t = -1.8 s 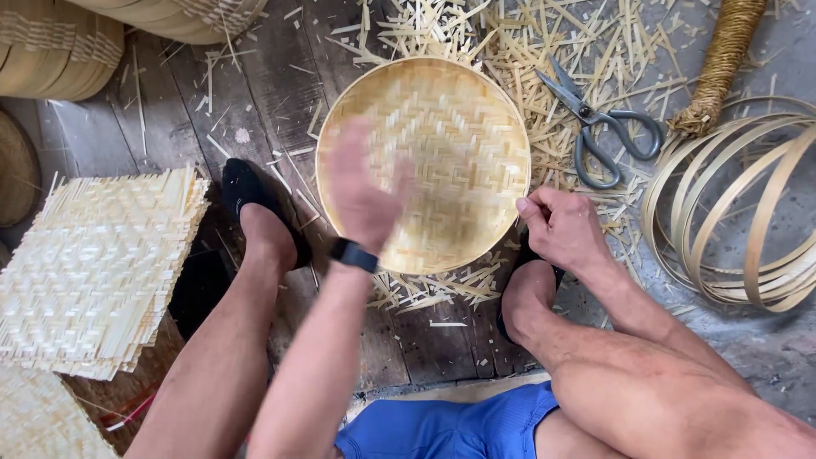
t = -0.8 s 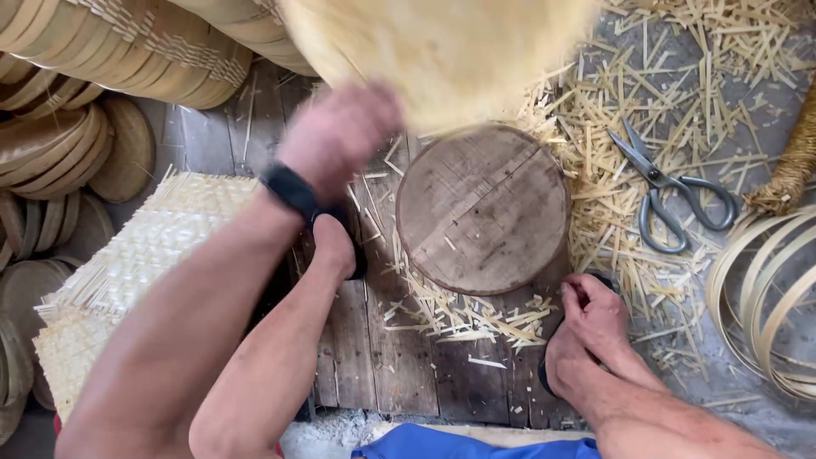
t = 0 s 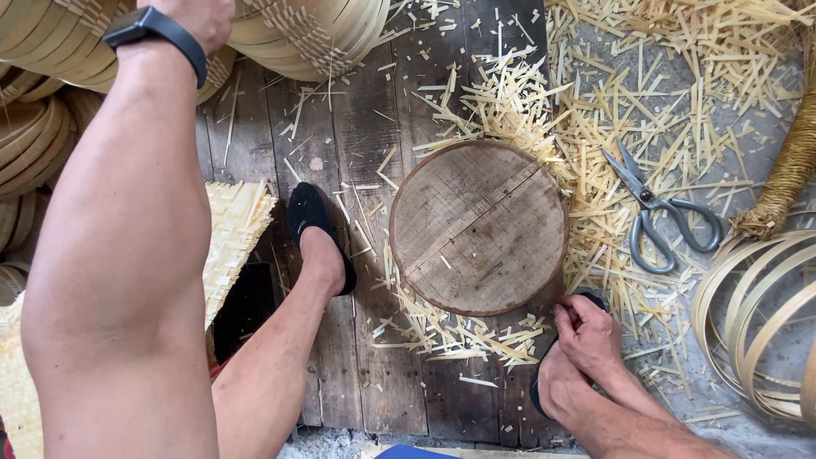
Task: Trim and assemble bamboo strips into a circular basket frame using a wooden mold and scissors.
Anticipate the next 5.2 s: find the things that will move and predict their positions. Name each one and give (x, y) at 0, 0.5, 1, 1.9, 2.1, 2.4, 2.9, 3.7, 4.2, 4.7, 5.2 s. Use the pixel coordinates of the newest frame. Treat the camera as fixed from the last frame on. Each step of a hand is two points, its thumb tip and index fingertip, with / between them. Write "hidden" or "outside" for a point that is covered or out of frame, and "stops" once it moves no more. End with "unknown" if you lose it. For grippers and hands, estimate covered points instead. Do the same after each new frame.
woven bamboo mat: (229, 236) (135, 269) (88, 270) (482, 228) (479, 225) (475, 229) (526, 253) (476, 219) stops
bamboo hoop: hidden hidden hidden hidden hidden hidden hidden outside outside (564, 209) (463, 210)
left hand: (345, 207)/(364, 189) (329, 249)/(343, 231) (317, 287)/(332, 258) (472, 347)/(476, 312) (409, 248)/(376, 228) (390, 239)/(376, 234) (499, 329)/(493, 325) (398, 235)/(382, 227) (398, 232)/(346, 203) (369, 185)/(410, 188) (309, 192)/(331, 215)
right hand: (557, 308)/(560, 304) (555, 302)/(558, 300) (556, 298)/(561, 296) (574, 255)/(572, 244) (564, 260)/(569, 246) (519, 267)/(545, 225) (476, 288)/(476, 248) outside outside outside/(756, 161) (636, 164)/(613, 156)

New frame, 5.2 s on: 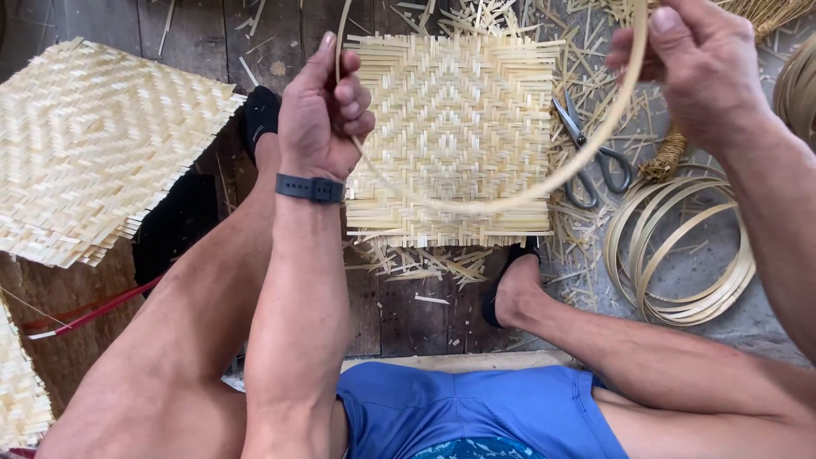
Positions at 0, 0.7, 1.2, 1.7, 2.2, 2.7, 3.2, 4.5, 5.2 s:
woven bamboo mat: (449, 138) (449, 138) (449, 138) (449, 138) (449, 138) (449, 138) (449, 138) (461, 137) (442, 113)
bamboo hoop: (488, 64) (470, 115) (457, 117) (454, 128) (449, 135) (451, 127) (451, 130) (459, 143) (443, 115)
left hand: (318, 36)/(344, 65) (324, 70)/(354, 95) (331, 91)/(347, 91) (365, 135)/(355, 113) (366, 135)/(358, 124) (368, 141)/(360, 134) (365, 140)/(358, 135) (458, 32)/(443, 60) (314, 89)/(312, 98)
right hand: (654, 12)/(626, 17) (611, 50)/(580, 97) (567, 88)/(567, 84) (544, 117)/(550, 94) (539, 118)/(546, 113) (537, 120)/(545, 114) (536, 123)/(545, 117) (506, 31)/(504, 43) (662, 17)/(671, 35)

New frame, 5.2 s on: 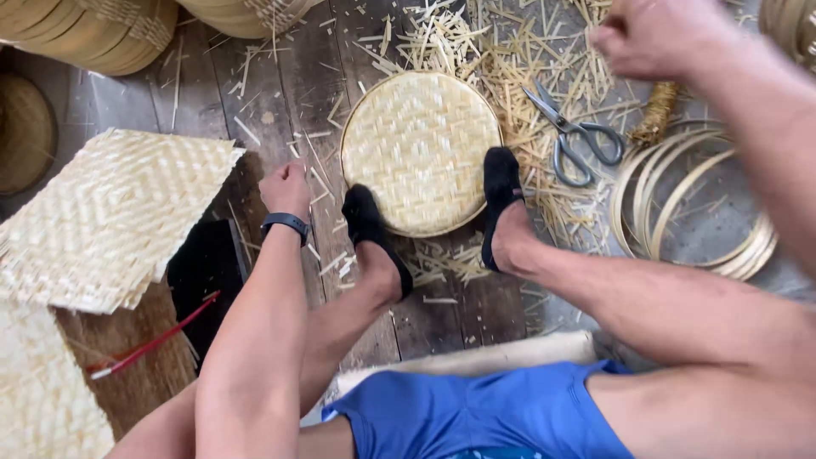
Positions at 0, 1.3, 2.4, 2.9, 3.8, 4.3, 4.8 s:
woven bamboo mat: (421, 153) (448, 190) (446, 169) (454, 179) (455, 181) (450, 180) (447, 179)
bamboo hoop: (422, 154) (448, 190) (446, 169) (454, 179) (455, 181) (450, 180) (447, 179)
round wooden mold: hidden (449, 188) (448, 163) (459, 174) (461, 174) (456, 174) (454, 174)
grey metal scissors: (569, 129) (569, 129) (567, 193) (562, 168) (555, 155) (564, 146) (538, 152)
left hand: (299, 159)/(300, 166) (378, 194)/(370, 190) (499, 195)/(428, 139) (508, 142)/(424, 135) (513, 185)/(456, 127) (504, 205)/(472, 131) (490, 221)/(480, 141)
right hand: (595, 35)/(613, 46) (544, 163)/(531, 173) (552, 222)/(579, 210) (556, 185)/(587, 177) (565, 163)/(590, 159) (562, 161)/(591, 161) (544, 172)/(569, 165)

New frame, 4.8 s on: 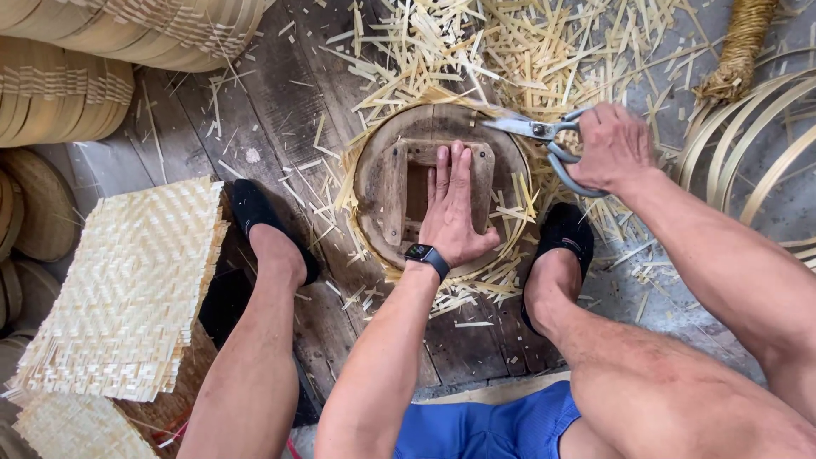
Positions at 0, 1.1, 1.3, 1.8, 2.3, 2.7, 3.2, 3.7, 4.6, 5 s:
woven bamboo mat: (440, 189) (428, 195) (432, 196) (431, 193) (431, 195) (433, 194) (432, 193) (430, 198) (432, 200) (430, 209)
bamboo hoop: (440, 189) (428, 195) (432, 196) (431, 193) (431, 195) (433, 194) (432, 193) (430, 198) (432, 200) (430, 209)
round wooden mold: (441, 189) (429, 195) (432, 196) (432, 193) (432, 195) (434, 194) (433, 193) (431, 198) (434, 200) (430, 209)
grey metal scissors: (548, 133) (528, 126) (531, 124) (521, 121) (514, 119) (518, 120) (523, 118) (583, 99) (569, 107) (577, 169)
left hand: (494, 231)/(463, 148) (494, 164)/(414, 164) (500, 177)/(423, 164) (502, 200)/(434, 165) (498, 224)/(441, 169) (493, 244)/(449, 176) (471, 266)/(457, 192) (467, 197)/(399, 175) (482, 188)/(410, 156) (385, 125)/(378, 132)
right hand: (560, 154)/(591, 138) (530, 145)/(568, 114) (552, 139)/(576, 125) (553, 134)/(577, 120) (545, 132)/(567, 116) (533, 140)/(566, 106) (527, 137)/(568, 111) (578, 124)/(604, 135) (574, 137)/(606, 131) (565, 193)/(602, 197)

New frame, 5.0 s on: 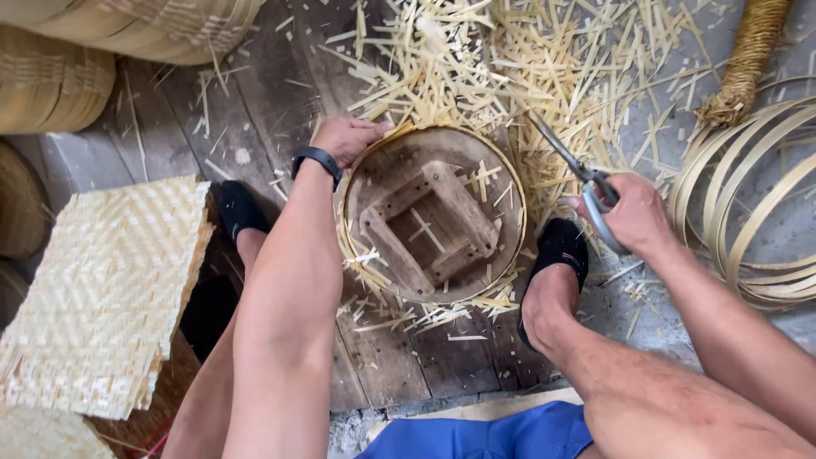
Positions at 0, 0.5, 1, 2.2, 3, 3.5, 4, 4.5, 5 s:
grey metal scissors: (587, 177) (580, 179) (562, 177) (524, 130) (568, 126) (571, 125) (545, 135) (526, 134) (537, 134)
left hand: (388, 125)/(379, 131) (396, 118)/(381, 121) (497, 197)/(416, 166) (485, 244)/(465, 170) (497, 211)/(425, 173) (497, 235)/(442, 178) (479, 262)/(453, 189) (476, 266)/(457, 190) (469, 255)/(457, 196)
right hand: (573, 201)/(609, 205) (566, 206)/(599, 201) (555, 202)/(598, 182) (537, 139)/(577, 123) (573, 150)/(613, 137) (575, 149)/(613, 145) (579, 138)/(596, 143) (546, 153)/(576, 130) (568, 140)/(588, 144)

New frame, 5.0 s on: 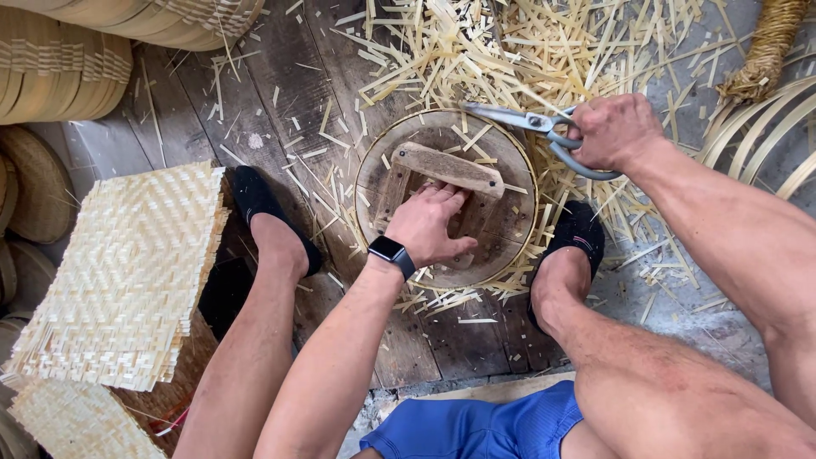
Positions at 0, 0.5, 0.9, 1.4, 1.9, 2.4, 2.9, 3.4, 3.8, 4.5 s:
woven bamboo mat: hidden hidden hidden hidden hidden hidden hidden (398, 144) (299, 149) (445, 162)
bamboo hoop: (445, 199) (453, 188) (455, 190) (448, 202) (454, 182) (446, 158) (440, 161) (394, 138) (299, 149) (445, 162)
round wooden mold: (445, 199) (453, 190) (456, 191) (448, 201) (452, 183) (443, 160) (437, 163) (441, 141) (538, 180) (556, 196)
grey metal scissors: (543, 125) (624, 70) stops
left hand: (472, 247)/(461, 188) (461, 83)/(453, 85) (480, 101)/(461, 98) (363, 185)/(363, 183) (375, 224)/(374, 230) (409, 237)/(404, 247) (409, 239)/(407, 241) (375, 235)/(332, 186) (167, 188)/(212, 177) (401, 106)/(360, 89)
right hand: (575, 131)/(596, 135) (569, 153)/(586, 133) (529, 169)/(541, 169) (526, 211)/(536, 209) (532, 206)/(539, 198) (532, 187)/(539, 180) (513, 182)/(536, 149) (487, 160)/(453, 146) (639, 179)/(560, 142) (581, 203)/(570, 232)

